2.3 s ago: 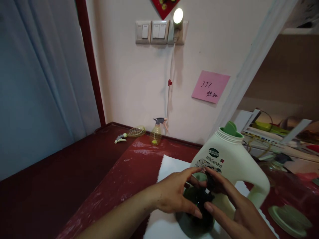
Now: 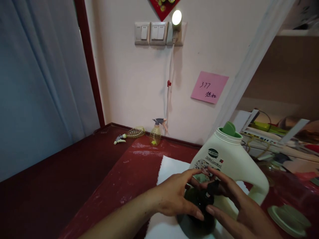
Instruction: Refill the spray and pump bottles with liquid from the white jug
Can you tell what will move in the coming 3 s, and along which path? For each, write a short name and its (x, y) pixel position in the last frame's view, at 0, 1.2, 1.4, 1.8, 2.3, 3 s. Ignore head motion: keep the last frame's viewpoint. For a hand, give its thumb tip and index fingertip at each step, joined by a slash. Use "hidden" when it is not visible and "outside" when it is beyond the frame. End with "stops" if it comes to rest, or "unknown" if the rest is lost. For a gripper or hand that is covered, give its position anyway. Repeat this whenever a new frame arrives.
left hand: (210, 230)/(204, 170) (210, 233)/(205, 172) (209, 232)/(204, 171) (209, 231)/(205, 172) (199, 227)/(199, 172) (198, 214)/(196, 169)
right hand: (209, 198)/(206, 171) (205, 198)/(205, 174) (206, 199)/(202, 179) (204, 199)/(203, 182) (202, 198)/(200, 193) (198, 209)/(194, 187)

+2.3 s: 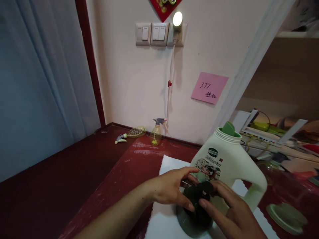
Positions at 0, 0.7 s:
left hand: (199, 223)/(199, 171) (199, 210)/(196, 168)
right hand: (202, 196)/(200, 191) (198, 207)/(195, 185)

